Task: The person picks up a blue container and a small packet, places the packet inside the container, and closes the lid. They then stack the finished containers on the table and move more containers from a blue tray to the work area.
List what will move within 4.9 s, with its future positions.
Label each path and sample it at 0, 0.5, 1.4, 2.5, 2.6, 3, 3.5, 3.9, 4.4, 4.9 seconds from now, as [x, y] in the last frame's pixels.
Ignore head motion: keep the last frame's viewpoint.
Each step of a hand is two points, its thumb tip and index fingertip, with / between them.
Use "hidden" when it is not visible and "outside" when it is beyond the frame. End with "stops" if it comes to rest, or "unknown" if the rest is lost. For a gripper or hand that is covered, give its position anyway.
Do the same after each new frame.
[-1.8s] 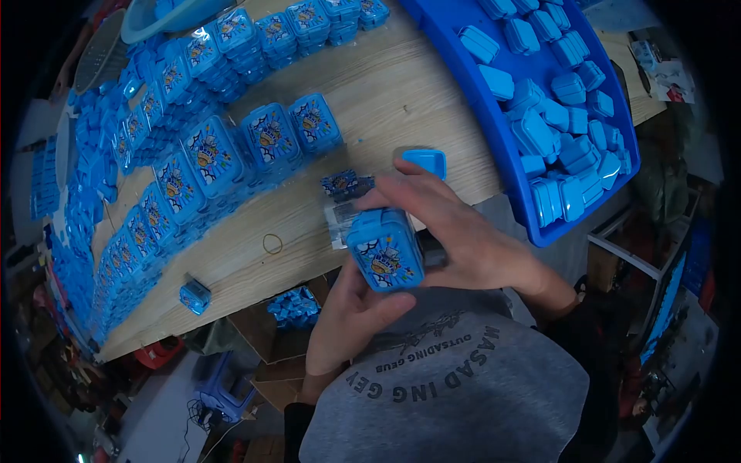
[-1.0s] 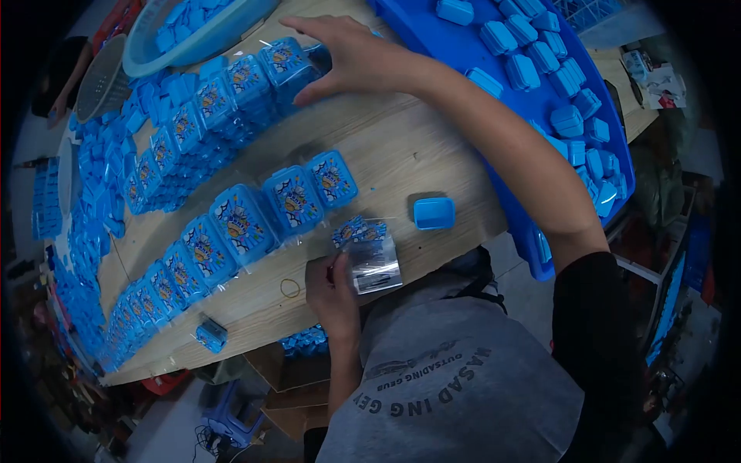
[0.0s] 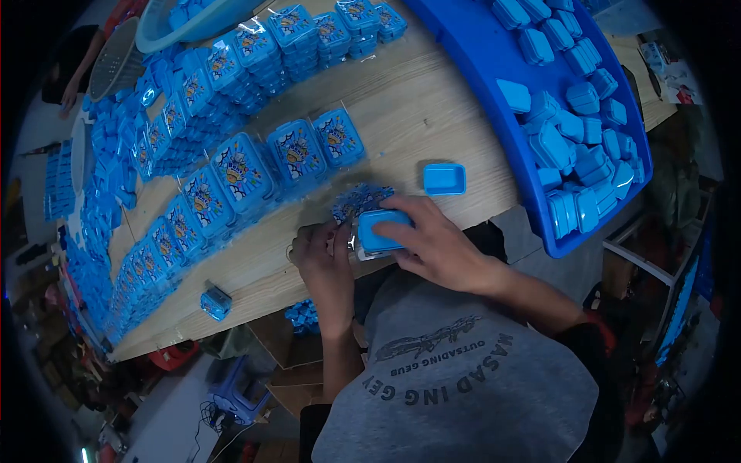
blue plastic container: [383, 229] [385, 228] [441, 201] [414, 253] [415, 244] [382, 247] [420, 259] [419, 271] [428, 283] [430, 291]
clear printed wrapper: [357, 208] [358, 208] [352, 225] [359, 248] [354, 237] [373, 249] [424, 266] [423, 278] [429, 294] [427, 300]
left hand: [344, 230]/[337, 225] [338, 220]/[335, 220] [344, 257]/[336, 250] [343, 280]/[318, 255] [348, 271]/[255, 255] [408, 273]/[377, 227] [418, 300]/[394, 236] [430, 302]/[385, 216] [442, 316]/[398, 220] [430, 329]/[410, 233]
right hand: [402, 255]/[383, 227] [405, 252]/[380, 229] [447, 244]/[460, 184] [441, 272]/[431, 224] [432, 270]/[434, 220] [404, 273]/[407, 236] [427, 293]/[419, 192] [427, 294]/[408, 234] [428, 316]/[421, 252] [433, 322]/[415, 258]

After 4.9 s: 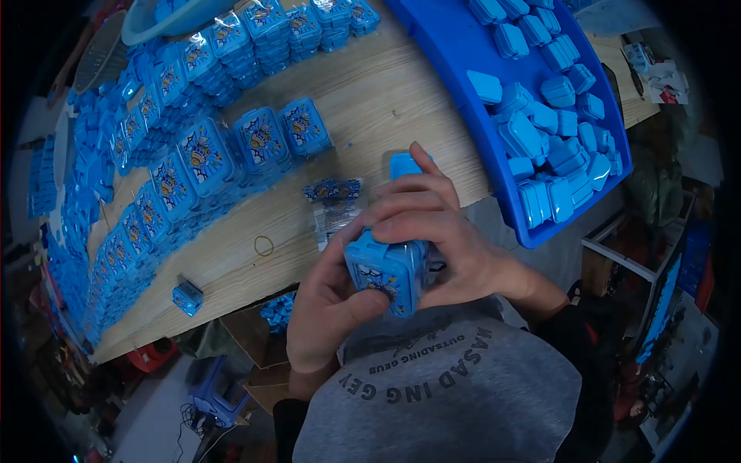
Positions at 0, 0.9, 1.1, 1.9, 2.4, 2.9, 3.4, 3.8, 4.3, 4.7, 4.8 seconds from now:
blue plastic container: [387, 272] [379, 163] [340, 9] [301, 2] stops
blue plastic container: [486, 9] [486, 9] [486, 9] [485, 6] outside [371, 206] [394, 226] [398, 230] [376, 241] [367, 257] [369, 252]
clear printed wrapper: [384, 281] [379, 163] [343, 8] [301, 2] stops
clear printed wrapper: hidden hidden [336, 194] [334, 197] [341, 199] [337, 205] [316, 228] [344, 242] [324, 247] [322, 253] [321, 244]
left hand: [387, 311]/[368, 216] [333, 244]/[312, 197] [333, 212]/[299, 199] [313, 215]/[310, 217] [329, 208]/[324, 210] [318, 205]/[319, 206] [274, 234]/[288, 224] [294, 247]/[303, 231] [309, 258]/[303, 252] [318, 274]/[250, 235] [301, 289]/[230, 234]
right hand: [394, 308]/[365, 234] [399, 213]/[378, 106] [361, 40]/outside [480, 24]/[495, 2] [473, 5]/outside [388, 231]/[375, 193] [416, 258]/[412, 200] [424, 256]/[413, 197] [411, 266]/[400, 212] [389, 285]/[392, 239] [386, 283]/[397, 235]

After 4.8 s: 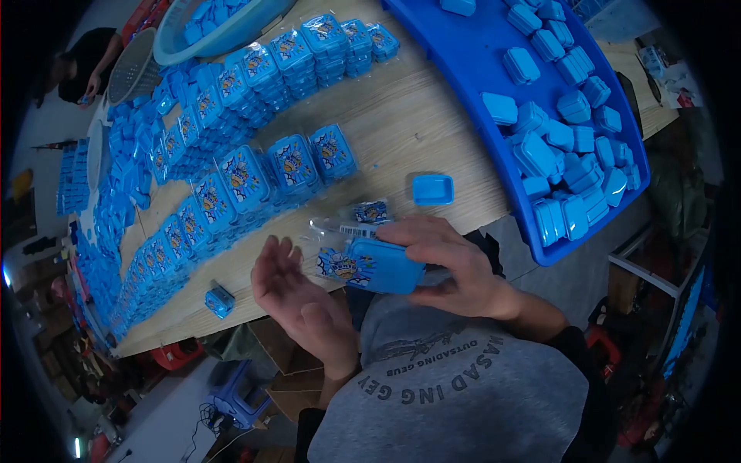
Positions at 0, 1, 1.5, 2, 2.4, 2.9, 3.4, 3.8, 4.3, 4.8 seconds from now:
blue plastic container: [386, 266] [402, 267] [408, 183] outside [391, 1] [428, 167] [451, 195] [433, 223] [397, 241] [372, 140]
clear printed wrapper: [344, 258] [403, 275] [411, 184] outside [391, 2] [428, 167] [451, 198] [435, 224] [398, 243] [372, 140]
left hand: [324, 295]/[265, 246] [407, 301]/[393, 250] [403, 273]/[368, 213] [373, 200]/[364, 156] [385, 17]/outside [399, 111]/[397, 70] [451, 220]/[418, 156] [430, 262]/[384, 192] [405, 273]/[356, 233] [364, 235]/[342, 230]
right hand: [400, 295]/[405, 252] [407, 298]/[387, 217] [436, 223]/[395, 140] [410, 18]/outside [423, 44]/outside [432, 58]/[406, 13] [528, 193]/[516, 144] [447, 247]/[437, 171] [421, 294]/[412, 196] [375, 145]/[383, 135]

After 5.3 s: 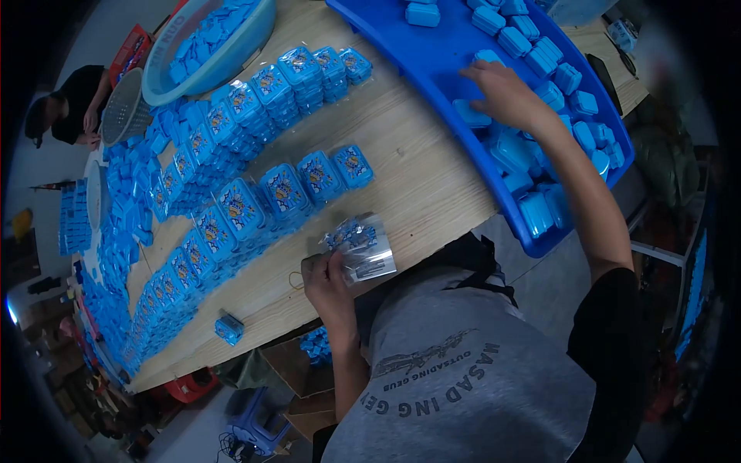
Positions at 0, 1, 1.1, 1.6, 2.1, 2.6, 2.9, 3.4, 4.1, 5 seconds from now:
blue plastic container: [471, 112] [359, 261] [359, 260] [396, 224] [379, 251] [346, 267] [368, 273] [393, 168] [375, 148] [375, 148]
blue plastic container: [487, 60] [487, 60] [487, 60] [487, 60] [487, 60] [487, 60] [487, 60] [487, 60] [488, 63] [381, 242]
clear printed wrapper: [351, 238] [342, 249] [345, 247] [336, 249] [344, 265] [337, 272] [370, 277] [394, 167] [375, 148] [375, 148]
left hand: [334, 254]/[332, 260] [330, 251]/[326, 246] [338, 252]/[332, 246] [319, 266]/[324, 261] [349, 285]/[324, 268] [354, 274]/[319, 241] [393, 295]/[367, 252] [359, 254]/[325, 241] [334, 251]/[332, 250] [330, 252]/[324, 252]
right hand: [470, 105]/[457, 74] [379, 273]/[357, 246] [378, 272]/[357, 245] [405, 250]/[403, 204] [397, 278]/[381, 228] [388, 281]/[358, 250] [381, 298]/[341, 213] [396, 200]/[383, 140] [483, 76]/[486, 47] [395, 259]/[378, 221]

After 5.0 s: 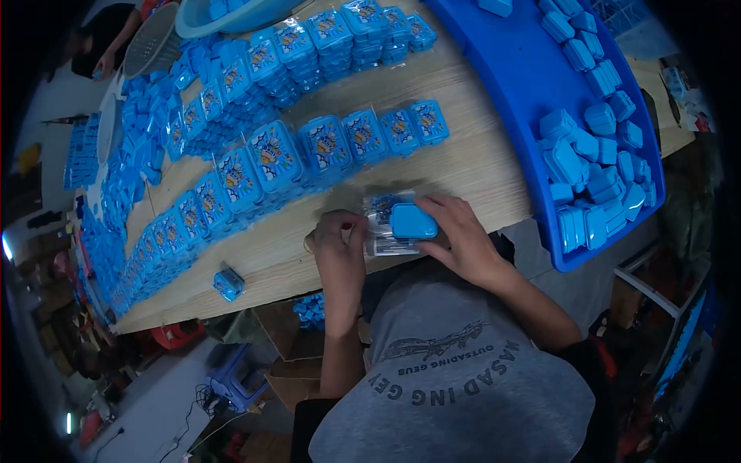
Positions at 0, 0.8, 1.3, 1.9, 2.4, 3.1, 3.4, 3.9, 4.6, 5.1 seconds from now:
blue plastic container: [413, 221] [437, 200] [432, 248] [406, 245] [423, 267] [161, 124] stops
blue plastic container: [494, 6] [494, 6] [494, 6] [494, 6] [494, 6] [494, 6] [494, 6] [495, 2] [508, 38] [393, 226]
clear printed wrapper: [381, 214] [379, 213] [382, 246] [368, 237] [420, 274] [161, 125] stops
left hand: [360, 222]/[352, 221] [369, 219]/[373, 217] [379, 256]/[381, 240] [391, 251]/[360, 205] [450, 299]/[438, 256] [370, 223]/[345, 215] [377, 217]/[355, 216] [356, 218]/[357, 218] [362, 230]/[360, 227] [362, 221]/[358, 217]
right hand: [428, 243]/[421, 199] [441, 226]/[451, 178] [449, 270]/[445, 221] [434, 273]/[427, 238] [447, 289]/[415, 224] [165, 153]/[148, 105] [171, 154]/[157, 108] outside [507, 40]/[508, 24] [401, 240]/[399, 204]

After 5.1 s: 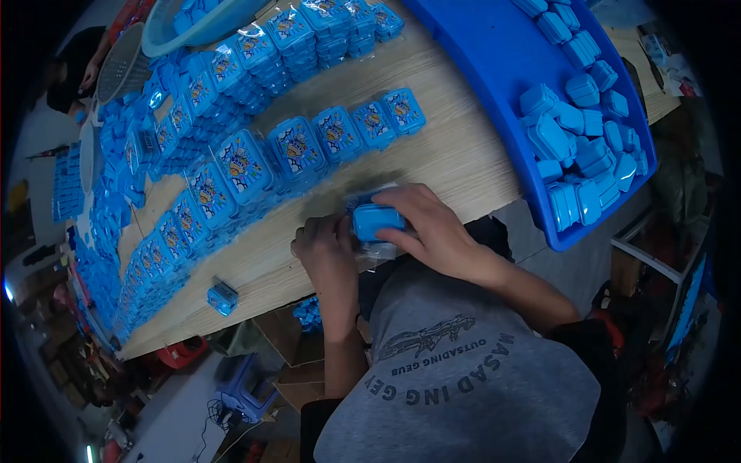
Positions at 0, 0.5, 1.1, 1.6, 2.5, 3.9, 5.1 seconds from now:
blue plastic container: [379, 222] [416, 181] [406, 231] [397, 252] [405, 243] [146, 130] [162, 121]
blue plastic container: outside outside outside outside outside outside [514, 118]
clear printed wrapper: [360, 212] [352, 221] [346, 248] [365, 261] [399, 241] [146, 130] [162, 121]
left hand: [345, 221]/[340, 217] [313, 234]/[315, 224] [323, 260]/[326, 237] [340, 261]/[321, 244] [434, 276]/[381, 210] [361, 219]/[346, 214] [343, 219]/[337, 220]
right hand: [386, 237]/[380, 200] [424, 220]/[427, 163] [431, 258]/[415, 209] [428, 271]/[408, 226] [427, 293]/[390, 198] [161, 150]/[118, 113] [526, 153]/[528, 101]

